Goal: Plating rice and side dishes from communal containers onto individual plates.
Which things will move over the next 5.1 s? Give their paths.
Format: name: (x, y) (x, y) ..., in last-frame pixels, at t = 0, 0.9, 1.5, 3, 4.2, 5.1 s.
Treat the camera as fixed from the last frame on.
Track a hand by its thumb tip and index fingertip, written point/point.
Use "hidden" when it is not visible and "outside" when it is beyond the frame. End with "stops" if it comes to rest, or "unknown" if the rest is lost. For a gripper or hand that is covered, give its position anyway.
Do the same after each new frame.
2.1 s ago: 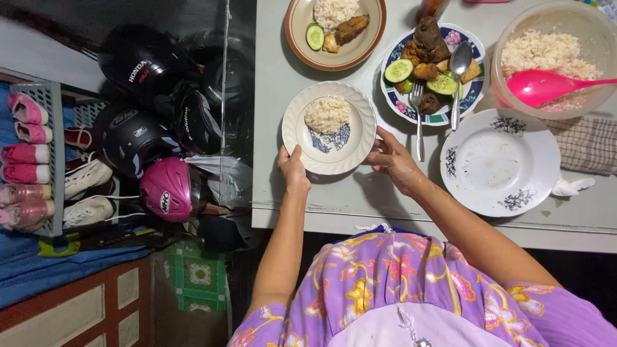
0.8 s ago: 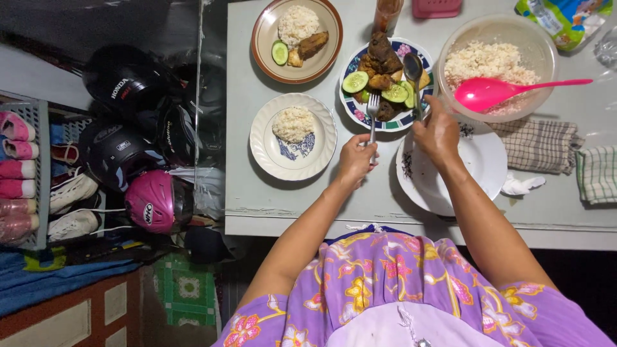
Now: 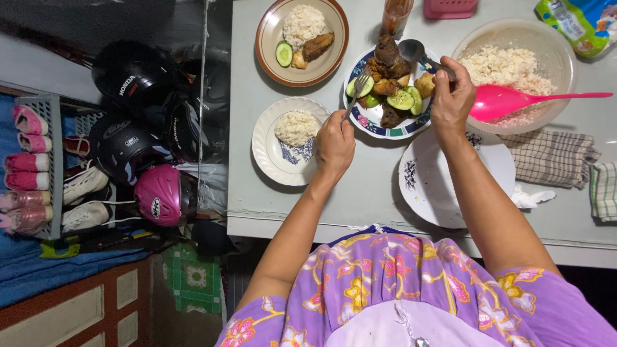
metal fork: (354, 98) (362, 91) (386, 69) (264, 182) (245, 166) (240, 174)
metal spoon: (424, 58) (432, 61) (431, 61) (303, 150) (293, 153) (303, 150)
large fried chicken piece: (388, 54) (388, 57) (402, 43) (278, 155) stops
left hand: (345, 120)/(345, 112) (355, 105)/(353, 97) (362, 103)/(362, 90) (261, 192)/(263, 186) (247, 176)/(247, 172) (242, 188)/(244, 183)
right hand: (439, 72)/(442, 60) (461, 69)/(455, 63) (467, 69)/(461, 63) (330, 135)/(325, 136) (322, 153)/(316, 146) (334, 136)/(327, 136)

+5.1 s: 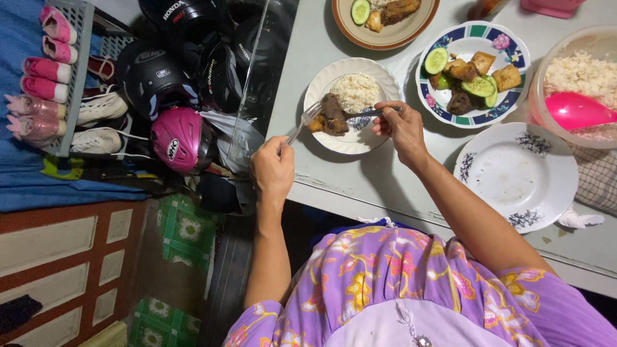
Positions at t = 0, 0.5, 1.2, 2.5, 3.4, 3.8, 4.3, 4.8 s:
metal fork: (303, 123) (319, 123) (322, 129) (407, 108) (445, 83) (441, 82) (347, 132) (319, 144)
metal spoon: (360, 115) (350, 108) (364, 102) (498, 84) (496, 87) (487, 90) (396, 123) (367, 136)
large fried chicken piece: (331, 115) (327, 113) (311, 111) (310, 118) stops
round cucumber slice: (478, 86) (478, 86) (478, 86) (469, 71) (471, 69) (458, 66) (364, 115) (337, 130)
left hand: (285, 144)/(285, 139) (304, 135)/(305, 133) (307, 136)/(306, 136) (386, 122)/(385, 117) (431, 97)/(426, 96) (417, 101)/(418, 92) (326, 147)/(327, 140) (302, 155)/(303, 152)
right hand: (386, 108)/(378, 107) (373, 103)/(364, 102) (388, 120)/(382, 108) (516, 111)/(516, 100) (512, 104)/(512, 96) (521, 109)/(518, 101) (435, 132)/(429, 125) (392, 137)/(387, 133)

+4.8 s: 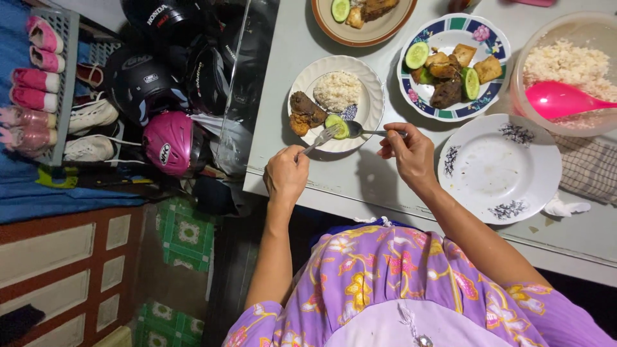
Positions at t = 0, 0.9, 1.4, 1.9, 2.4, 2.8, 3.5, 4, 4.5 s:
metal fork: (319, 141) (393, 95) (421, 76) (439, 66) (433, 57) (345, 124) (328, 136) (327, 142) (328, 143)
metal spoon: (367, 131) (504, 75) (501, 61) (485, 64) (490, 53) (400, 114) (378, 119) stops
fried tofu cube: (464, 55) (464, 55) (464, 55) (459, 53) (459, 38) (373, 116) (352, 122) (357, 123) (356, 126)
left hand: (302, 152)/(303, 150) (370, 110)/(371, 105) (410, 87)/(408, 87) (424, 79)/(421, 79) (406, 78)/(408, 68) (331, 130)/(332, 128) (312, 143)/(313, 144) (309, 150)/(310, 148) (308, 152)/(309, 151)
right hand: (392, 131)/(387, 128) (529, 90)/(525, 86) (520, 69)/(519, 63) (523, 66)/(517, 62) (546, 61)/(538, 55) (438, 113)/(430, 110) (400, 140)/(396, 129) (395, 145)/(392, 134) (401, 144)/(398, 133)

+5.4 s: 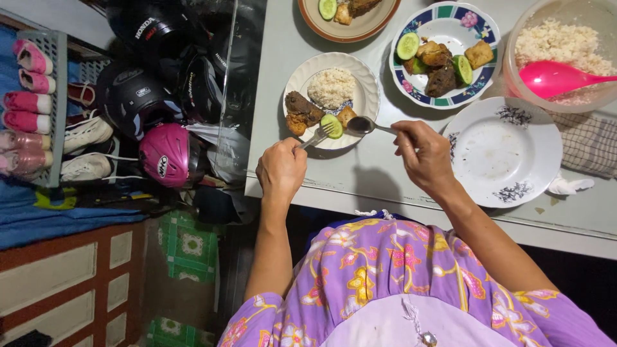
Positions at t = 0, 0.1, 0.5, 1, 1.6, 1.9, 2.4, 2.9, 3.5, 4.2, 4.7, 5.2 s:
metal fork: (316, 138) (309, 141) (312, 139) (333, 125) (339, 123) (333, 131) (325, 133) (360, 112) (376, 96) (382, 101) (388, 109) (380, 106)
metal spoon: (372, 126) (368, 124) (356, 116) (376, 117) (384, 109) (385, 110) (384, 112) (474, 71) (428, 76) (470, 99) (461, 86) (456, 80)
round cucumber slice: (331, 126) (333, 125) (334, 126) (353, 110) (357, 110) (351, 122) (350, 131) (350, 131) (350, 131) (350, 131) (350, 131) hidden
fried tofu cube: (346, 117) (346, 117) (346, 117) (346, 117) (346, 117) (346, 117) (332, 120) (329, 125) (325, 131) stops
thick cucumber slice: (464, 69) (464, 69) (464, 69) (464, 69) (464, 69) (464, 69) (464, 69) (464, 69) (464, 69) (464, 69) (450, 62) (450, 67)
left hand: (298, 148)/(298, 146) (293, 151)/(293, 151) (298, 149)/(298, 149) (316, 137)/(318, 135) (323, 132)/(324, 131) (316, 139)/(317, 140) (308, 142)/(308, 143) (338, 124)/(340, 119) (358, 110)/(357, 107) (362, 117)/(363, 113) (371, 123)/(372, 118) (363, 121)/(365, 118)
right hand: (401, 133)/(396, 125) (391, 134)/(388, 125) (374, 127)/(372, 119) (408, 119)/(401, 115) (404, 102)/(401, 101) (407, 104)/(404, 103) (404, 116)/(402, 110) (501, 89)/(494, 81) (447, 98)/(441, 84) (496, 112)/(495, 108) (473, 111)/(470, 103) (472, 98)/(470, 88)

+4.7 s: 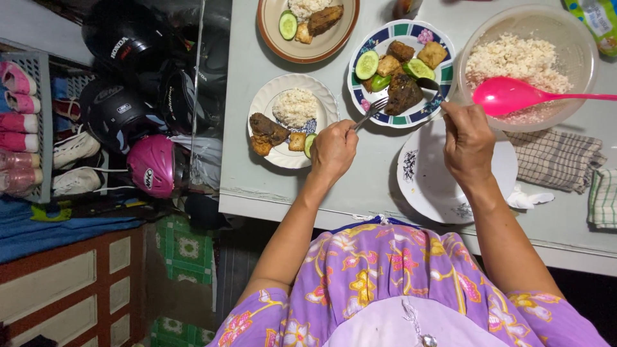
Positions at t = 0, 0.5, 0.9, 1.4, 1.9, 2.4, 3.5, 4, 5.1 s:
metal fork: (368, 115) (360, 113) (352, 106) (356, 110) (358, 107) (359, 108) (349, 98) (350, 97) (398, 80)
metal spoon: (435, 91) (429, 85) (402, 74) (417, 67) (418, 70) (419, 66) (412, 80) (406, 76) (457, 62)
oval cucumber slice: (366, 65) (366, 65) (366, 65) (366, 65) (366, 65) (366, 65) (392, 64) stops
thick cucumber slice: (419, 69) (417, 75) (428, 80) stops
left hand: (352, 129)/(353, 125) (344, 128)/(346, 125) (340, 125)/(340, 118) (344, 127)/(343, 120) (348, 125)/(346, 119) (349, 125)/(347, 124) (339, 118)/(337, 115) (340, 113)/(340, 109) (378, 96)/(381, 92)
right hand: (448, 115)/(444, 107) (445, 102)/(442, 92) (420, 101)/(410, 90) (438, 73)/(435, 70) (443, 67)/(441, 68) (455, 43)/(448, 48) (430, 81)/(427, 77) (433, 77)/(427, 74) (497, 74)/(490, 70)

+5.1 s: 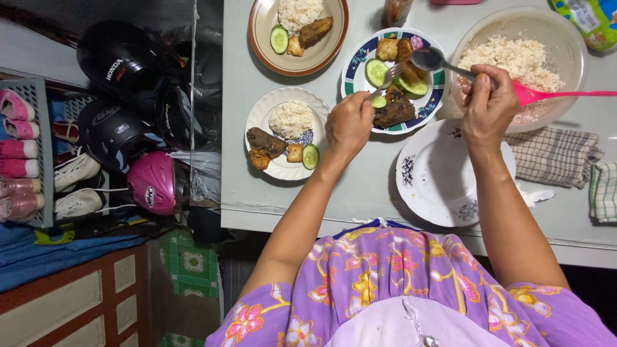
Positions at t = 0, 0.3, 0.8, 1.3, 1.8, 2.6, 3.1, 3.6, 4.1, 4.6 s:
metal fork: (384, 84) (381, 83) (362, 98) (360, 110) (319, 111) (295, 135) (291, 145) (295, 144) (276, 146) (276, 151)
metal spoon: (442, 64) (440, 67) (415, 88) (414, 93) (418, 88) (343, 141) (344, 128) (348, 123) (324, 124) (326, 127)
large fried chicken piece: (264, 146) (264, 146) (264, 146) (264, 146) (264, 146) (264, 146) (264, 146) (264, 146) (272, 137) (276, 141)
round cucumber slice: (310, 156) (310, 156) (310, 156) (310, 156) (310, 156) (310, 156) (315, 135) (328, 131) (336, 130) (336, 130)
left hand: (366, 101)/(369, 97) (365, 102)/(366, 96) (350, 116)/(349, 111) (345, 128)/(345, 120) (306, 130)/(306, 122) (281, 153)/(282, 147) (280, 159)/(283, 155) (283, 159)/(284, 154) (265, 167)/(264, 161) (266, 170)/(266, 167)
right hand: (481, 74)/(474, 70) (468, 85)/(463, 82) (440, 107)/(436, 98) (433, 110)/(431, 105) (453, 102)/(447, 99) (379, 140)/(371, 136) (372, 144)/(363, 137) (372, 143)/(366, 134) (347, 140)/(339, 129) (348, 143)/(341, 131)

